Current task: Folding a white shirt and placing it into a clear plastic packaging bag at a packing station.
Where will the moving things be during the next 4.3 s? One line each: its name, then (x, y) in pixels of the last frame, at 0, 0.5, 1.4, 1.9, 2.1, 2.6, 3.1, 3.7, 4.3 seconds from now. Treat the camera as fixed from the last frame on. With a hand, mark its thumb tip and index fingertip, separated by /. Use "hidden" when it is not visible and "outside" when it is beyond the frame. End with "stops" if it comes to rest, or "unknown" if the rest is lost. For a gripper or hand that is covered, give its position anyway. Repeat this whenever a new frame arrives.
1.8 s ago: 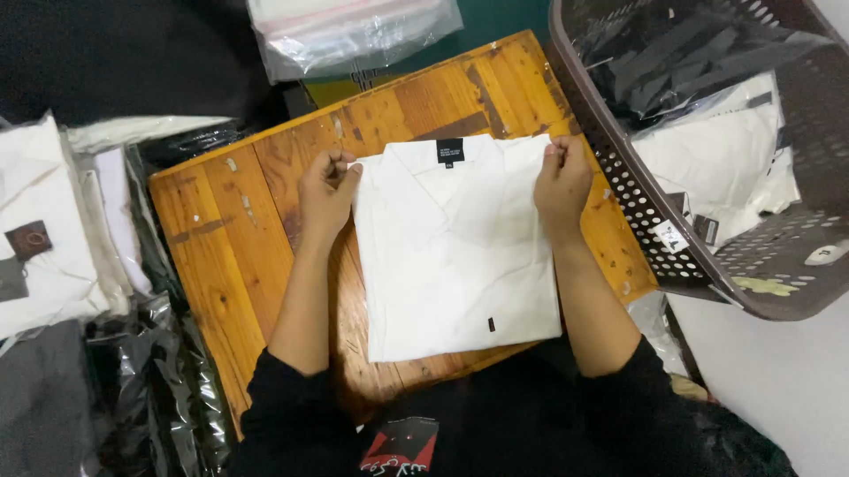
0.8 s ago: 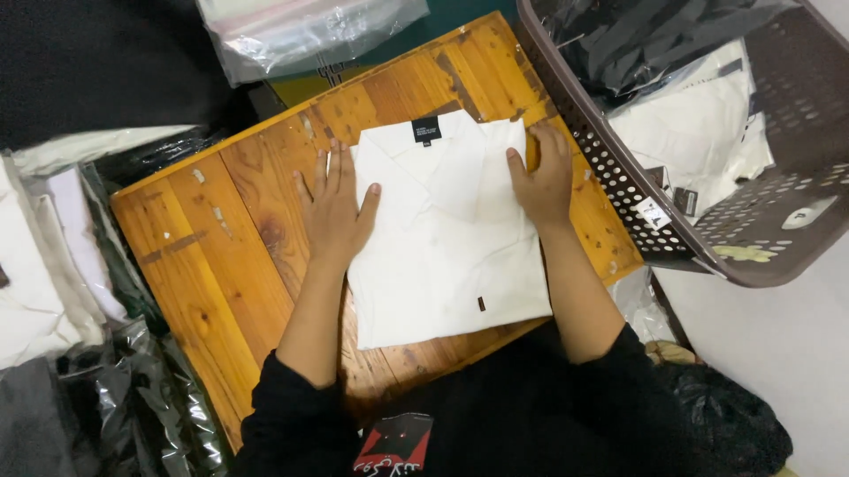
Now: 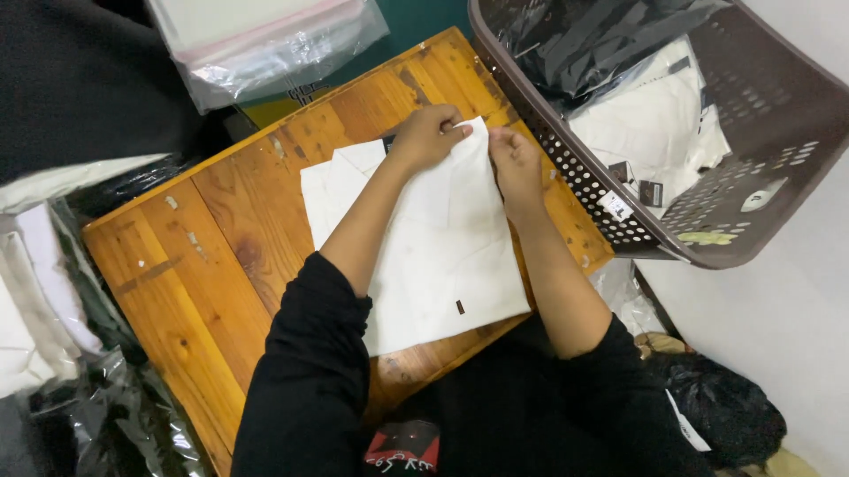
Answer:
folded white collared shirt: (417, 238) (418, 238) (414, 236) (420, 267) (419, 268) (418, 266) (410, 242) stops
left hand: (469, 132)/(463, 132) (477, 122)/(477, 129) (360, 174)/(350, 144) (385, 188)/(377, 160) (394, 196)/(398, 196) (395, 219)/(399, 193) (393, 226)/(384, 179) (393, 238)/(387, 197) (367, 203)/(368, 178)
right hand: (495, 131)/(490, 131) (479, 146)/(473, 150) (461, 255)/(477, 213) (477, 277)/(485, 231) (477, 277)/(486, 231) (473, 271)/(480, 226) (497, 238)/(507, 190) (421, 216)/(412, 171) (411, 189)/(389, 172)

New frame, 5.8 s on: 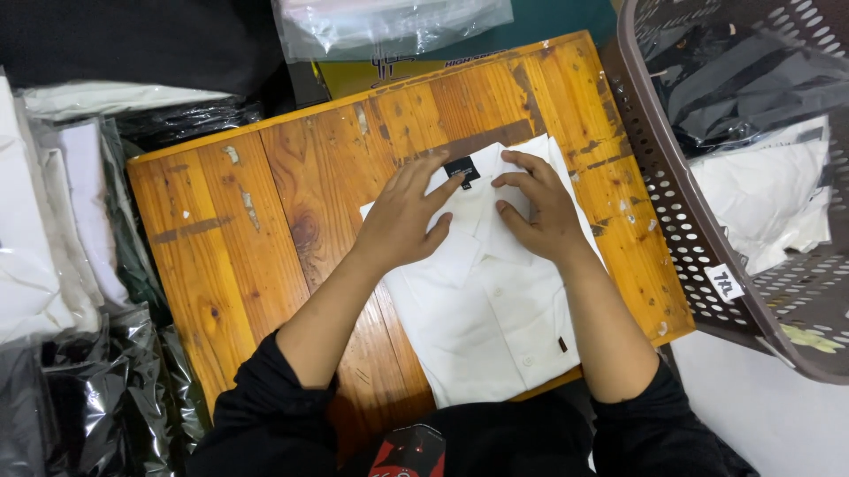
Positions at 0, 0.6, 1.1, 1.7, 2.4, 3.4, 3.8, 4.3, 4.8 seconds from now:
clear plastic packaging bag: hidden hidden hidden hidden hidden outside outside (366, 13) (409, 132)
left hand: (446, 214)/(462, 181) (452, 216)/(473, 186) (460, 219)/(469, 192) (462, 211)/(472, 179) (435, 200)/(417, 202) (375, 133)/(372, 182) (376, 133)/(370, 181) (372, 133)/(377, 119) (332, 117)/(298, 94)
right hand: (502, 204)/(496, 188) (493, 204)/(485, 168) (475, 229)/(471, 194) (476, 216)/(475, 203) (477, 151)/(471, 145) outside (397, 5)/(393, 1) (420, 91)/(419, 73) (498, 217)/(494, 207)

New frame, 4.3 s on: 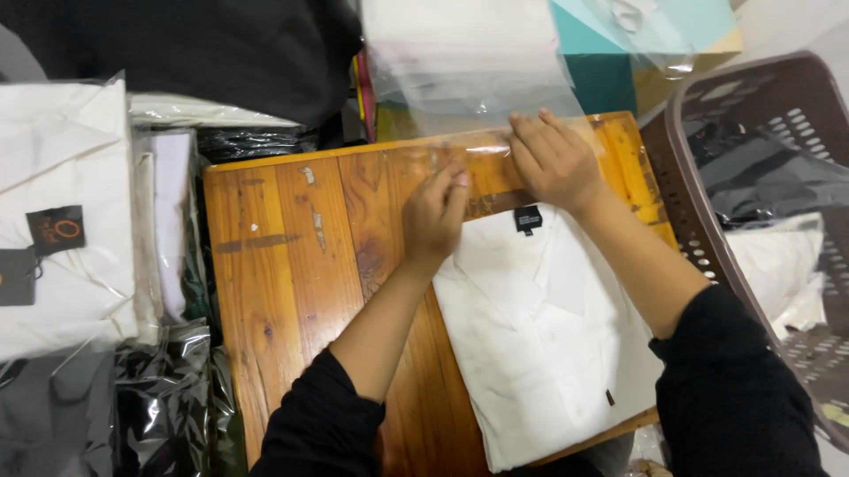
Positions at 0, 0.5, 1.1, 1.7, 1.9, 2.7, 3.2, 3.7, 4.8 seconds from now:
folded white collared shirt: (541, 329) (541, 329) (544, 322) (548, 320) (542, 315) (616, 360) (613, 358) (632, 362) (632, 362)
clear plastic packaging bag: (475, 77) (501, 183) (488, 213) (437, 333) (415, 331) (416, 260) (409, 251) (478, 260) (464, 262)
left hand: (464, 179)/(463, 168) (423, 161)/(388, 136) (390, 183)/(396, 152) (515, 470)/(524, 393) (502, 430)/(497, 359) (519, 340)/(506, 265) (499, 314)/(504, 278) (555, 334)/(561, 283) (492, 307)/(489, 264)
right hand: (512, 148)/(511, 133) (583, 271)/(579, 261) (593, 334)/(636, 304) (596, 337)/(636, 303) (606, 291)/(657, 277) (665, 331)/(698, 318) (636, 307)/(652, 287) (525, 360)/(543, 289) (476, 365)/(442, 366)

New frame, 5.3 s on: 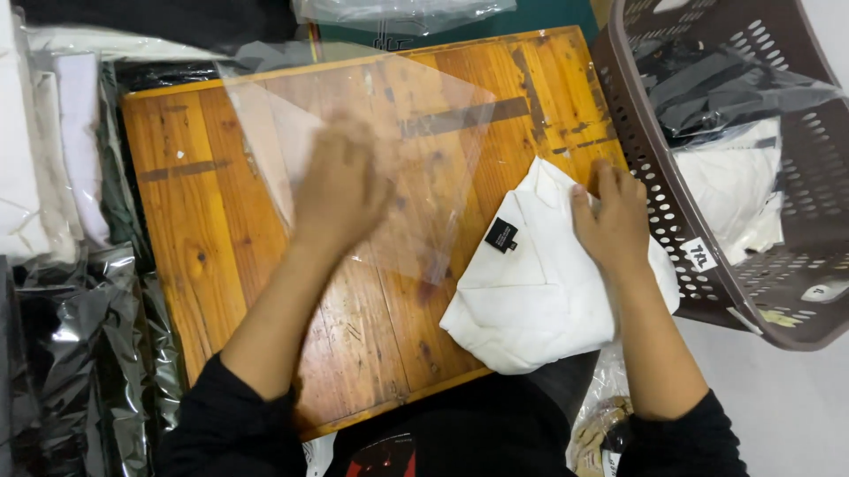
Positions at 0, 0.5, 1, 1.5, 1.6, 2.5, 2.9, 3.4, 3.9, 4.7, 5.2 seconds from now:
folded white collared shirt: (557, 272) (553, 274) (527, 295) (506, 276) (504, 266) (519, 235) (518, 232) (523, 232) (519, 230) (510, 228) (494, 223)
clear plastic packaging bag: (365, 152) (353, 144) (360, 140) (369, 137) (370, 133) (376, 147) (377, 158) (379, 152) (374, 150) (369, 148) (368, 145)
left hand: (396, 182)/(369, 135) (442, 236)/(435, 183) (435, 204)/(442, 180) (445, 212)/(462, 183) (448, 220)/(464, 192) (417, 267)/(400, 246) (374, 271)/(371, 250) (370, 259)/(369, 243) (379, 261)/(373, 249) (350, 260)/(346, 268) (348, 259)/(347, 275)
right hand: (577, 187)/(594, 162) (556, 204)/(564, 199) (475, 219)/(483, 208) (468, 176)/(480, 171) (470, 166)/(482, 161) (415, 340)/(427, 288) (426, 300)/(414, 277) (427, 279)/(422, 257) (420, 284)/(412, 266) (403, 282)/(395, 263) (368, 273)/(375, 259)

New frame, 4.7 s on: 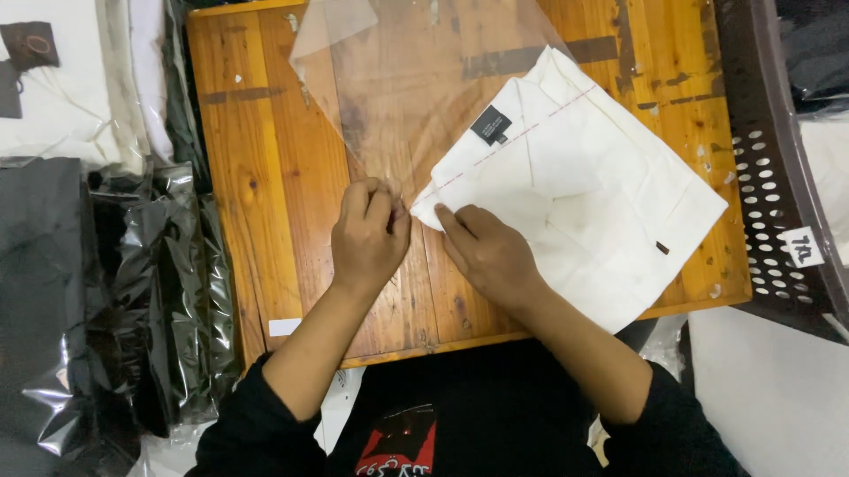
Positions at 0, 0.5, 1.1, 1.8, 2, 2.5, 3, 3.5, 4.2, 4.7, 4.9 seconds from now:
folded white collared shirt: (573, 189) (553, 180) (535, 187) (526, 188) (525, 188) (521, 193) (513, 240) (519, 237) (523, 235) (525, 207) (523, 203)
clear plastic packaging bag: (427, 82) (426, 78) (431, 89) (430, 70) (429, 66) (442, 71) (522, 64) (541, 60) (540, 75) (517, 70) (526, 63)
left hand: (395, 203)/(390, 211) (392, 203)/(389, 219) (389, 200)/(387, 217) (429, 232)/(449, 171) (449, 239)/(454, 174) (390, 182)/(347, 146) (434, 154)/(416, 116) (443, 159)/(417, 117) (422, 180)/(414, 171) (436, 186)/(402, 137) (447, 180)/(403, 109)
right hand: (447, 233)/(440, 212) (412, 219)/(420, 205) (421, 237)/(408, 204) (570, 141)/(589, 94) (560, 137)/(579, 89) (570, 146)/(597, 113) (650, 174)/(668, 169) (644, 148)/(648, 123) (643, 205)/(654, 164) (599, 253)/(644, 242) (609, 236)/(629, 245)

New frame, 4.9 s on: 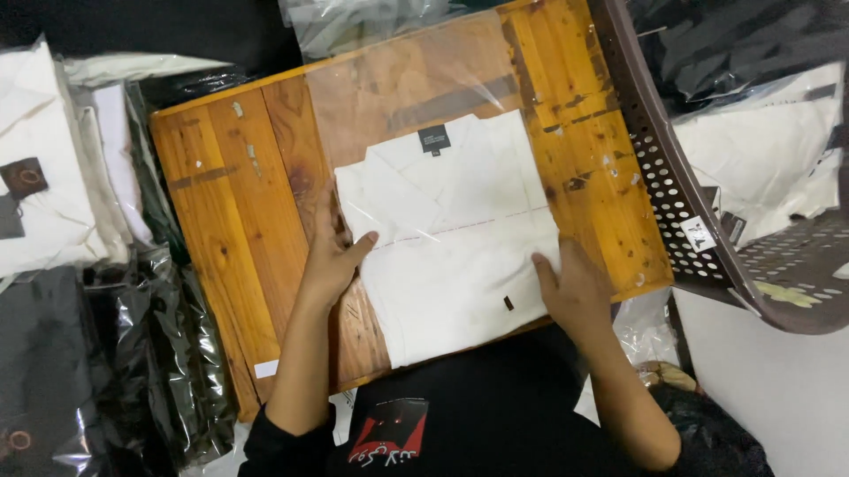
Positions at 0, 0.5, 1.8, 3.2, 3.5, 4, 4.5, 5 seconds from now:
folded white collared shirt: (448, 236) (462, 226) (450, 214) (450, 243) (437, 242) (442, 232) (434, 226) (435, 225)
clear plastic packaging bag: (424, 126) (404, 122) (415, 106) (419, 171) (416, 182) (419, 177) (415, 176) (404, 164)
left hand: (376, 231)/(332, 177) (417, 241)/(392, 185) (359, 189)/(348, 183) (413, 341)/(393, 330) (435, 351)/(408, 327) (438, 349)/(448, 335) (446, 349)/(454, 338) (456, 301)/(444, 284)
right hand: (531, 251)/(553, 254) (479, 299)/(481, 259) (503, 160)/(513, 137) (547, 289)/(559, 280) (507, 331)/(499, 300) (491, 305)/(490, 290) (477, 303)/(487, 304) (508, 295)/(510, 297)

